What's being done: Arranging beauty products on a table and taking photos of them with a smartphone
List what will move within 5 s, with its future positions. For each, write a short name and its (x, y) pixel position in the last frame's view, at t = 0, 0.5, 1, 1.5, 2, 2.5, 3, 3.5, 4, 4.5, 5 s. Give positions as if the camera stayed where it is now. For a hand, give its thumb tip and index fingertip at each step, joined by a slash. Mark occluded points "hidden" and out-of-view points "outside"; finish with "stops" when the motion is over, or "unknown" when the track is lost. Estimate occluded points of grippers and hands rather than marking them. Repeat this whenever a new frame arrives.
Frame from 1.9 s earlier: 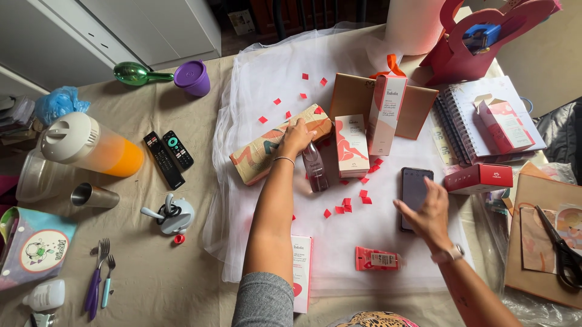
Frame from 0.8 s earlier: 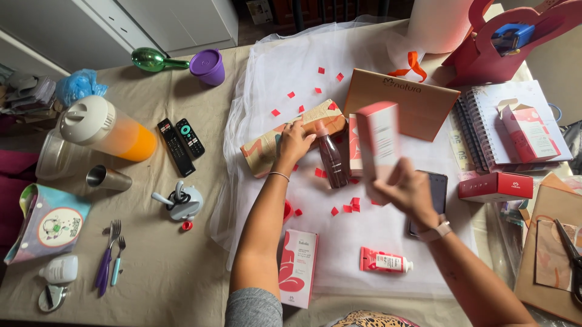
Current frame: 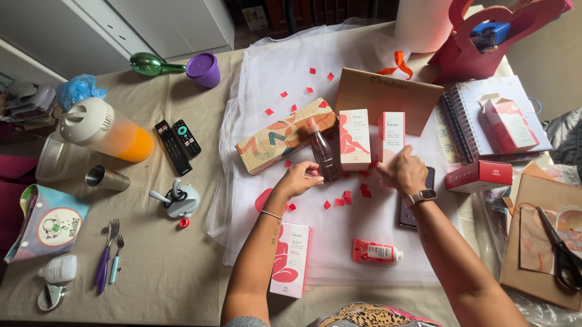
black smartphone: (416, 200) (416, 200) (412, 201) (403, 175) (356, 158) (345, 175) (356, 202) (363, 230) outside (461, 308) (438, 217)
dark pink spray bottle: (324, 153) (320, 155) (320, 155) (320, 155) (320, 155) (320, 155) (320, 155) (320, 155) (320, 155) (320, 155) (319, 142)
left hand: (320, 181)/(317, 167) (352, 212)/(353, 204) (399, 215)/(393, 207) (386, 220)/(380, 190) (346, 217)/(332, 176) (352, 240)/(328, 175) (361, 253)/(337, 184) (367, 265)/(355, 183) (391, 295)/(371, 196) (379, 272)/(357, 183) (344, 174)/(331, 157)
right hand: (372, 163)/(404, 157) (420, 171)/(435, 172) (426, 191)/(426, 203) (411, 197)/(411, 160) (370, 198)/(366, 143) (373, 214)/(362, 154) (385, 223)/(375, 166) (394, 227)/(377, 169) (423, 250)/(399, 182) (463, 189)/(431, 199) (450, 206)/(442, 209)

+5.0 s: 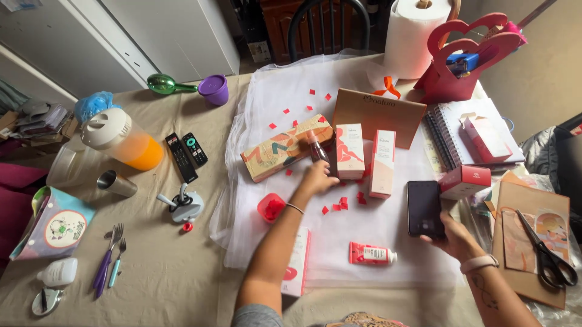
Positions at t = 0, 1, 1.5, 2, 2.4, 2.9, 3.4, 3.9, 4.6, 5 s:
black smartphone: (425, 209) (408, 165) (408, 165) (408, 165) (423, 193) (432, 213) (392, 206) (358, 229) (362, 309) (368, 325)
dark pink spray bottle: (317, 151) (323, 163) stops
cream box with pink figure: (350, 151) (347, 137) (350, 135) (349, 143) stops
left hand: (340, 180)/(328, 165) (358, 177)/(356, 173) (357, 195)/(355, 174) (359, 192)/(353, 185) (400, 234)/(401, 227) (412, 236)/(412, 229) (373, 236)/(359, 202) (356, 254)/(344, 214) (369, 282)/(353, 226) (372, 286)/(356, 229)
right hand: (439, 209)/(431, 214) (337, 146)/(352, 126) (341, 141)/(352, 120) (383, 119)/(376, 126) (442, 216)/(442, 230) (443, 212)/(435, 223) (387, 223)/(387, 189) (366, 239)/(362, 200) (383, 252)/(375, 202) (385, 255)/(378, 208)

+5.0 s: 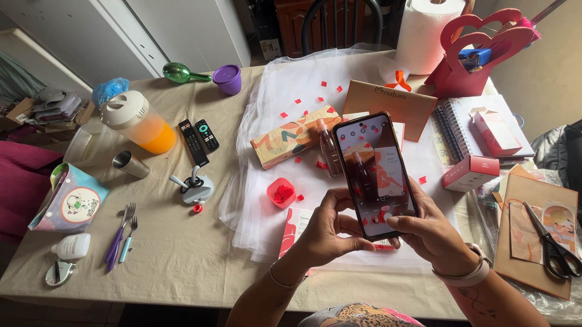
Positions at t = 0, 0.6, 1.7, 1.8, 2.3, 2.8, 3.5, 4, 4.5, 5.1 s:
black smartphone: (376, 176) (376, 175) (382, 156) (381, 156) (392, 158) (411, 177) (409, 194) (412, 195) hidden (418, 105)
left hand: (374, 248)/(361, 196) (376, 249)/(360, 192) (369, 252)/(345, 192) (370, 253)/(345, 192) (374, 259)/(357, 191) (378, 280)/(365, 197) (379, 289)/(366, 204) (380, 289)/(368, 204) (324, 167)/(321, 163) (341, 161)/(326, 162)
right hand: (388, 221)/(382, 178) (389, 220)/(382, 178) (389, 214)/(378, 177) (389, 214)/(378, 178) (399, 213)/(388, 176) (410, 217)/(397, 179) (410, 223)/(397, 183) (412, 225)/(399, 184) (437, 207)/(426, 170) (432, 209)/(418, 175)

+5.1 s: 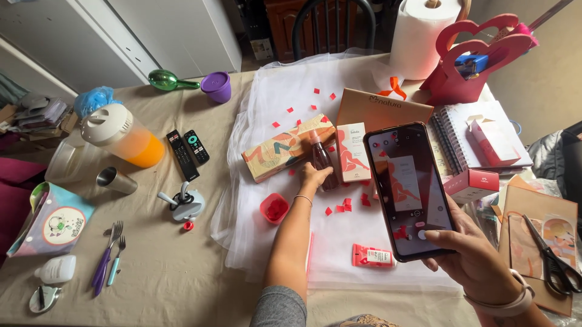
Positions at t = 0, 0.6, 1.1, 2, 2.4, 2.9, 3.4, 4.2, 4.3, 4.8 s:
black smartphone: (410, 192) (394, 195) (387, 203) (391, 204) (391, 201) (329, 161) (288, 167) (297, 167) stops
tall pink and white box: (396, 151) (396, 151) (396, 151) (396, 151) (396, 151) (385, 167) (382, 166) (341, 65) (335, 69) (320, 91)
left hand: (333, 169)/(318, 169) (323, 170)/(308, 173) (325, 167)/(311, 171) (327, 197)/(332, 191) (371, 232)/(371, 207) (321, 194)/(317, 172) (283, 191)/(279, 176) (294, 189)/(292, 178) (293, 188)/(291, 179) (290, 189)/(286, 175)
right hand: (427, 235)/(412, 196) (413, 238)/(398, 199) (408, 246)/(390, 206) (418, 249)/(398, 206) (420, 236)/(395, 200) (377, 159)/(400, 151) (369, 151)/(398, 137) (333, 58)/(349, 28) (326, 64)/(336, 34) (307, 79)/(319, 54)

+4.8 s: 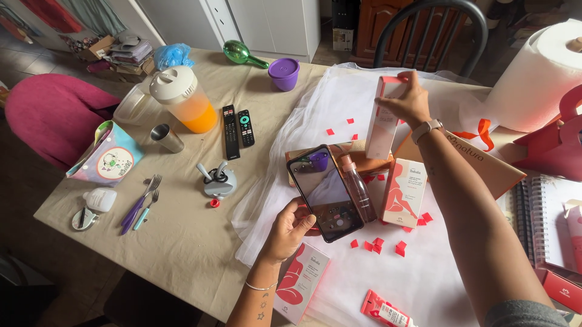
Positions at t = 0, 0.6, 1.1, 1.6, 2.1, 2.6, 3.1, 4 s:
black smartphone: (325, 193) (326, 193) (329, 192) (333, 191) (332, 193) (326, 190) (340, 196) (390, 289)
tall pink and white box: (385, 118) (380, 140) (381, 98) (372, 113) (373, 119) (367, 113) stops
left hand: (313, 217)/(314, 201) (314, 215)/(316, 202) (318, 215)/(318, 203) (322, 212)/(323, 200) (320, 214)/(323, 199) (315, 210)/(317, 194) (327, 214)/(330, 199) (366, 308)/(373, 292)
right hand: (374, 100)/(398, 76) (369, 121)/(390, 99) (376, 91)/(399, 65) (364, 114)/(383, 87) (369, 121)/(374, 90) (369, 113)/(374, 89) (377, 116)/(394, 78) outside/(388, 305)

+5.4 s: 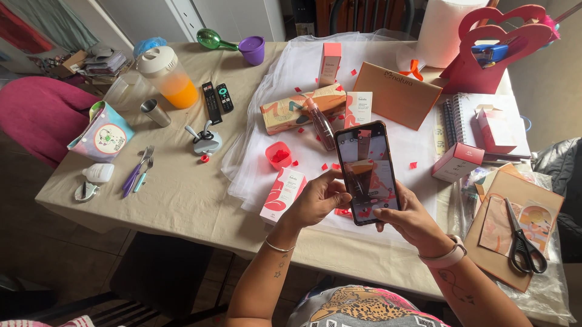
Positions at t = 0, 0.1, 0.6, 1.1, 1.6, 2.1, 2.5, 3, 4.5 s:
black smartphone: (368, 173) (368, 172) (369, 173) (373, 173) (374, 153) (379, 170) (375, 163) (375, 173) (375, 163)
left hand: (348, 194)/(352, 180) (349, 194)/(352, 180) (350, 195)/(354, 180) (316, 134)/(321, 124) (319, 60)/(327, 61) (317, 63)/(329, 52) (322, 63)/(332, 51) (323, 65)/(325, 59) (322, 67)/(328, 59)
right hand: (373, 211)/(372, 190) (373, 212)/(371, 192) (375, 213)/(372, 190) (377, 208)/(377, 189) (375, 185)/(375, 171) (382, 197)/(377, 184) (378, 187)/(370, 172) (378, 200)/(373, 182) (377, 190)/(369, 181)

